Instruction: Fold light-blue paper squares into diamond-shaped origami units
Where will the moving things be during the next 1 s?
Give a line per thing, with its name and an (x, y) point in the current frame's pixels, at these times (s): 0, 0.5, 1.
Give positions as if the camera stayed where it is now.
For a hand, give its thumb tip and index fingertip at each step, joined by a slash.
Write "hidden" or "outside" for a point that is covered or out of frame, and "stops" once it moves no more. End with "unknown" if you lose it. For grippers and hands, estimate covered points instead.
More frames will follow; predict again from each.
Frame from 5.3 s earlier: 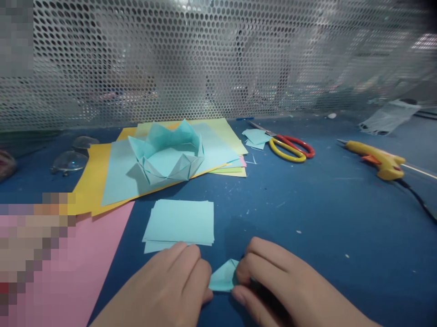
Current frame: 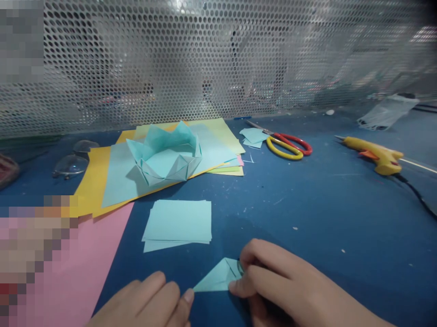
right hand: (259, 290)/(233, 301) (253, 284)/(231, 291) (241, 285)/(211, 270)

